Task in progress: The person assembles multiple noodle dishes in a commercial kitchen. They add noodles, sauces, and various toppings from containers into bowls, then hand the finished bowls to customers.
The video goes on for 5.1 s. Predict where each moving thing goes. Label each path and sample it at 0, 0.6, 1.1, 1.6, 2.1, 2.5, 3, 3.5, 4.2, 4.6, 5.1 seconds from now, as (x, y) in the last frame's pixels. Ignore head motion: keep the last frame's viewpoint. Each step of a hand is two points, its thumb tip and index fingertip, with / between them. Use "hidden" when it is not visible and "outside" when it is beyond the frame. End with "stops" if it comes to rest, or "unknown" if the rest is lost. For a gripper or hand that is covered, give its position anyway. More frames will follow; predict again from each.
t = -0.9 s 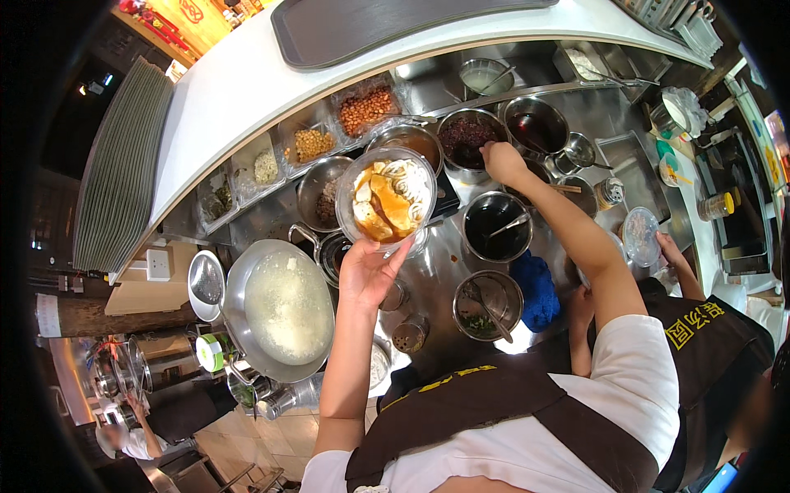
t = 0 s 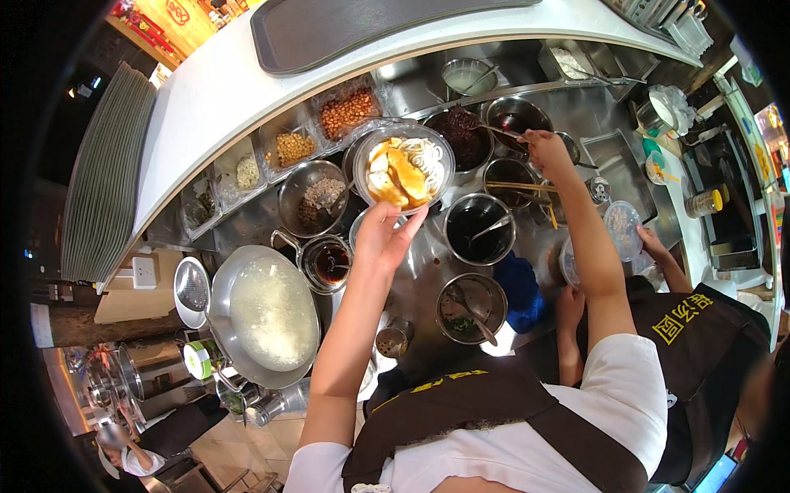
clear plastic noodle bowl: (402, 169) (426, 155) (421, 153) (419, 146) (453, 136) (465, 129) (494, 121) (488, 124) (471, 153) (347, 209) (234, 266)
metal spoon for dark chili paste: (489, 127) (473, 138) hidden hidden hidden hidden hidden hidden hidden hidden hidden
metal chili oil ladle: (515, 128) (515, 128) (515, 128) (539, 131) (563, 122) (551, 132) (577, 103) (566, 80) (551, 148) (497, 149) hidden
left hand: (399, 208)/(398, 191) (423, 192)/(420, 177) (414, 193)/(412, 174) (405, 188)/(410, 172) (438, 170)/(440, 158) (455, 158)/(454, 148) (486, 142)/(484, 131) (483, 145)/(481, 136) (458, 190)/(461, 174) (341, 262)/(350, 229) (243, 299)/(245, 281)
right hand: (526, 130)/(519, 141) (506, 159)/(507, 152) (513, 132)/(520, 140) (527, 135)/(537, 139) (557, 131)/(560, 130) (570, 139)/(567, 142) (603, 123)/(597, 122) (594, 124)/(593, 120) (567, 137)/(570, 139) (509, 133)/(526, 135) (409, 111)/(416, 108)

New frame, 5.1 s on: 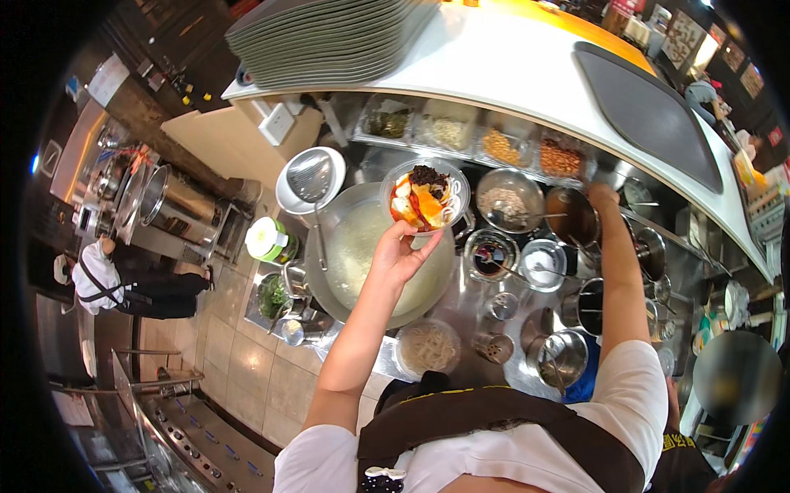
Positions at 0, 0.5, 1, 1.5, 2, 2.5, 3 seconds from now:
clear plastic noodle bowl: (425, 196) (383, 173) (366, 167) (373, 145) (389, 138) (407, 146) (460, 142)
small metal topping spoon: hidden hidden (404, 123) (441, 113) (462, 126) (482, 140) hidden
left hand: (416, 229)/(417, 214) (378, 195)/(377, 189) (360, 188)/(363, 179) (374, 163)/(376, 157) (388, 159)/(389, 149) (407, 164)/(404, 154) (457, 159)/(458, 152)
right hand: (595, 191)/(597, 193) (504, 135)/(497, 127) (421, 128)/(420, 130) (464, 102)/(458, 98) (491, 132)/(486, 129) (508, 151)/(501, 149) (552, 167)/(551, 166)

